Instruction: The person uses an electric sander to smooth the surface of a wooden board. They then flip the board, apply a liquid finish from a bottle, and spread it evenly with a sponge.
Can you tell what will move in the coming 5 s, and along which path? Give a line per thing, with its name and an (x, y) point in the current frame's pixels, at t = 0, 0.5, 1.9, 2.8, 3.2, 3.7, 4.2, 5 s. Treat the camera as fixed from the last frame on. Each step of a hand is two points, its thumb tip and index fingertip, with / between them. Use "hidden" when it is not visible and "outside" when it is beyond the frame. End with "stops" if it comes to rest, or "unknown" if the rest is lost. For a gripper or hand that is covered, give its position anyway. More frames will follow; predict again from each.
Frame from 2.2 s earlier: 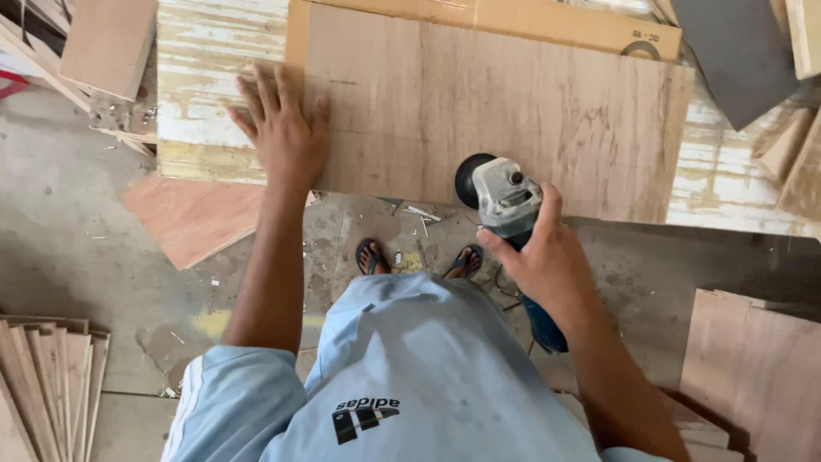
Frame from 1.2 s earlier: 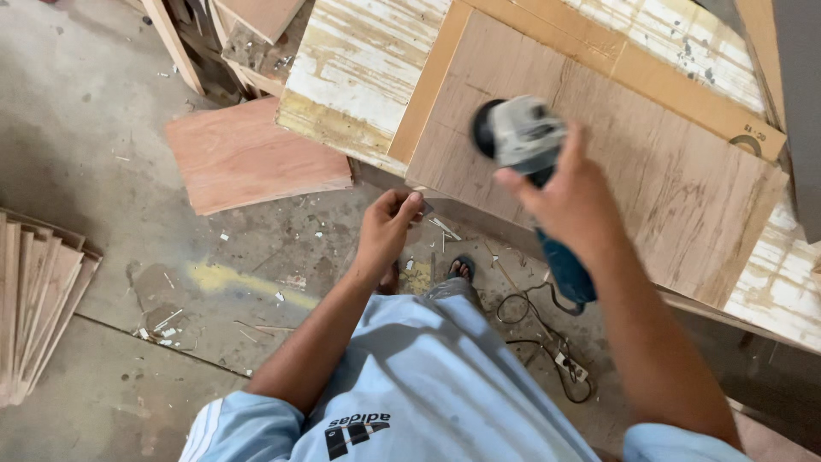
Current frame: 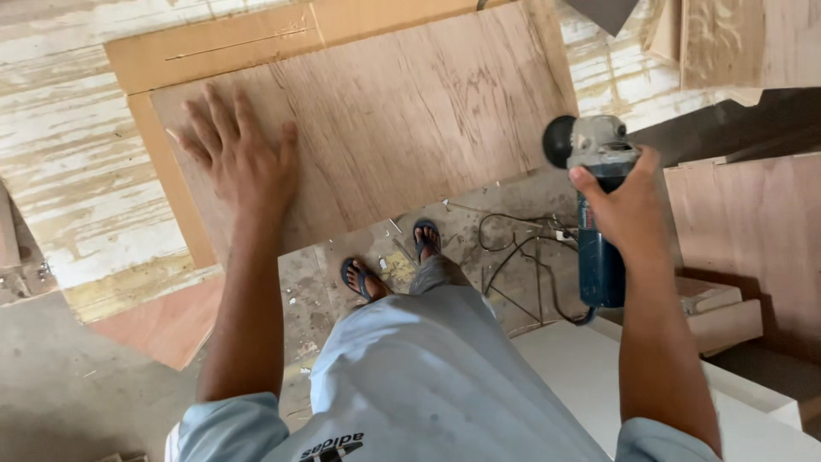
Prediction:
blue angle grinder with sanding disc: (600, 205) (590, 203) (592, 114) (500, 72) (327, 115) (254, 245) (527, 170) (575, 70)
left hand: (290, 128)/(234, 92) (293, 132)/(235, 96) (292, 133)/(237, 99) (244, 197)/(173, 179) (246, 278)/(209, 287) (185, 324)/(179, 321) (264, 188)/(237, 172) (369, 110)/(303, 65)
right hand: (578, 177)/(640, 158) (554, 174)/(624, 154) (556, 87)/(619, 59) (457, 51)/outside (266, 111)/(306, 42) (206, 280)/(208, 182) (469, 156)/(549, 111) (548, 35)/(598, 13)

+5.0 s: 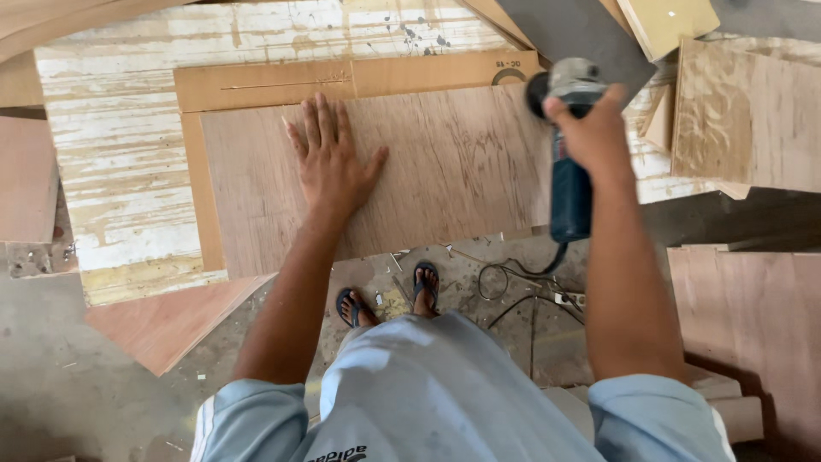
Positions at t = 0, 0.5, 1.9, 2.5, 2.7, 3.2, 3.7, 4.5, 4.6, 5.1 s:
blue angle grinder with sanding disc: (572, 144) (532, 146) (610, 239) (583, 147) (613, 202) (618, 262) (571, 263) (488, 221) (452, 224) (297, 237)
left hand: (387, 152)/(337, 107) (264, 175)/(197, 153) (436, 160)/(399, 105) (459, 151)/(428, 95) (461, 149)/(429, 94) (460, 147)/(432, 93) (452, 147)/(426, 98) (262, 247)/(201, 235) (235, 276)/(173, 273) (208, 354)/(159, 365)
right hand: (550, 111)/(595, 99) (503, 116)/(573, 83) (589, 214)/(642, 195) (554, 124)/(603, 99) (586, 182)/(632, 158) (592, 241)/(645, 216) (543, 255)/(589, 215) (445, 221)/(493, 165) (410, 240)/(451, 172) (266, 286)/(271, 202)

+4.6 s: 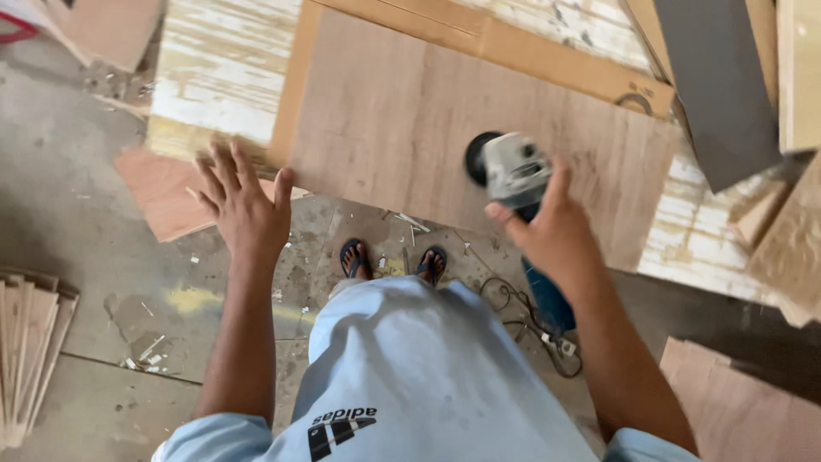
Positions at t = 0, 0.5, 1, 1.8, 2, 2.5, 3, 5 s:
blue angle grinder with sanding disc: (530, 221) (380, 167) (363, 175) (456, 258) (519, 251) (484, 183) (497, 233) outside
pale plywood board: (481, 137) (481, 137) (481, 137) (481, 137) (481, 137) (481, 137) (481, 137) outside
left hand: (293, 179)/(236, 150) (234, 240)/(186, 231) (193, 173)/(174, 152) (400, 118)/(374, 56) (290, 120)/(248, 78) (324, 226)/(290, 172) (347, 176)/(311, 115) (736, 226)/(736, 217)
right hand: (482, 218)/(551, 170) (330, 201)/(369, 121) (320, 178)/(364, 105) (424, 250)/(493, 215) (495, 219)/(565, 212) (447, 149)/(531, 128) (457, 197)/(544, 188) outside

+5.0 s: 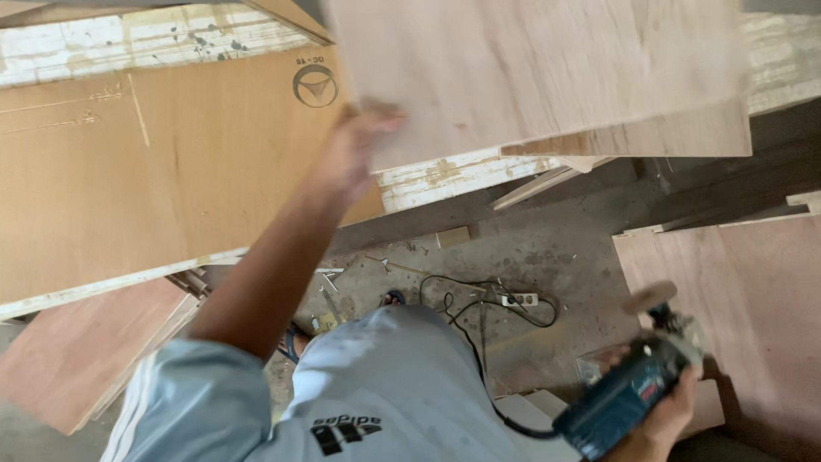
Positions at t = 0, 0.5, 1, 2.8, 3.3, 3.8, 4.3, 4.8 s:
blue angle grinder with sanding disc: (631, 385) (604, 355) (575, 323) (519, 358) (531, 360) (504, 342) (476, 323) (259, 285)
pale plywood board: (545, 58) (617, 90) (538, 94) stops
brown laminate sheet: (160, 167) (160, 167) (141, 181) hidden (158, 174) (176, 174) stops
small white strip: hidden hidden hidden outside outside (58, 172) outside outside
left hand: (392, 135)/(392, 127) (520, 125)/(490, 99) (243, 273)/(235, 208) unknown

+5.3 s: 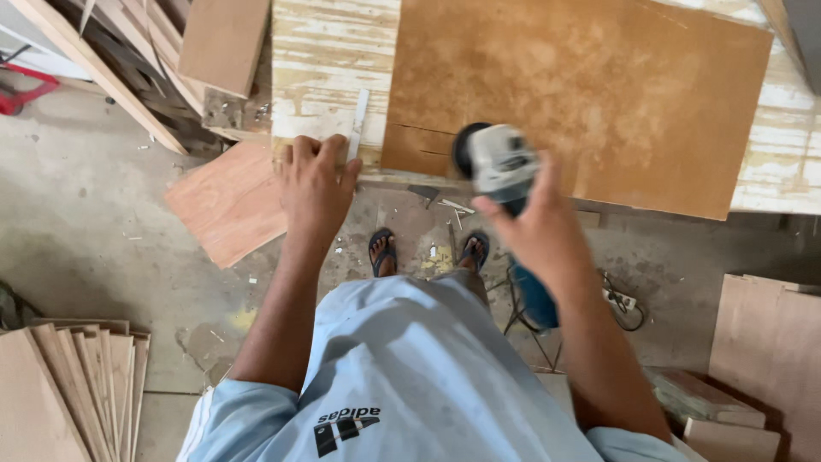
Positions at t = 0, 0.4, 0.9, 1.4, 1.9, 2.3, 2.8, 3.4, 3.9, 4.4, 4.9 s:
blue angle grinder with sanding disc: (516, 216) (464, 205) (430, 184) (716, 145) (532, 52) (511, 42) (633, 227) (737, 144) (657, 124) (586, 222) (568, 163)
small white strip: (358, 124) (303, 176) (254, 221) hidden hidden hidden hidden hidden hidden hidden hidden
left hand: (356, 174)/(340, 153) (313, 199)/(304, 200) (262, 239)/(250, 234) (411, 154)/(404, 116) (443, 217)/(412, 152) (373, 247)/(345, 208) (419, 179)/(366, 129) (572, 159)/(553, 95) (552, 220)/(544, 163) (423, 138)/(383, 100) (411, 207)/(378, 168)
right hand: (468, 209)/(542, 162) (411, 200)/(484, 142) (396, 180)/(444, 116) (714, 87)/(802, 104) (497, 15)/outside (472, 1)/outside (599, 194)/(674, 188) (717, 101)/(795, 97) (632, 102)/(683, 65) (556, 221)/(607, 165) (525, 161)/(581, 95)

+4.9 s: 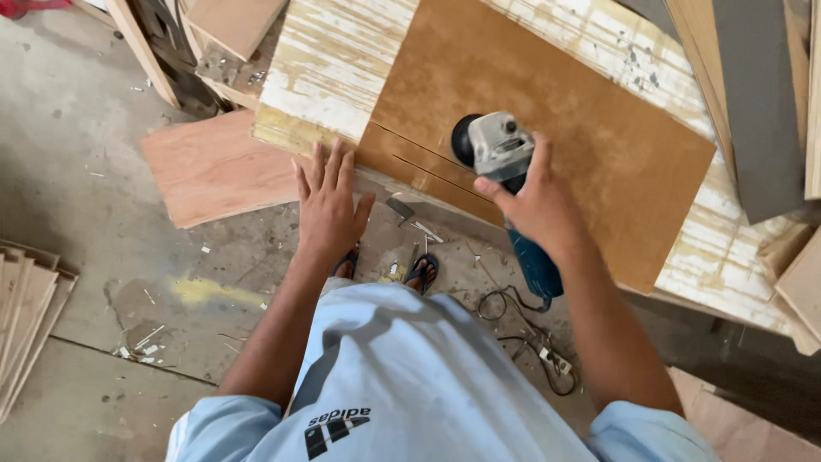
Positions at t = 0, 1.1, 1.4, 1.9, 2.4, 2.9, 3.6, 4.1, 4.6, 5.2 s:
blue angle grinder with sanding disc: (517, 199) (409, 193) (475, 109) (666, 259) (650, 318) (670, 288) (547, 269) (523, 271) (427, 223) (587, 395)
left hand: (373, 206)/(352, 161) (257, 227)/(219, 209) (246, 210)/(207, 189) (386, 177)/(337, 132) (528, 186)/(526, 132) (482, 285)/(517, 238) (394, 198)/(379, 147) (383, 183)/(363, 133) (273, 188)/(275, 175) (511, 414)/(513, 418)
right hand: (480, 186)/(541, 144) (375, 196)/(409, 124) (437, 94)/(497, 46) (656, 213)/(716, 231) (632, 274)/(685, 299) (658, 242)/(713, 267) (519, 257)/(576, 226) (486, 248)/(554, 225) (386, 203)/(452, 171) (644, 429)/(596, 352)

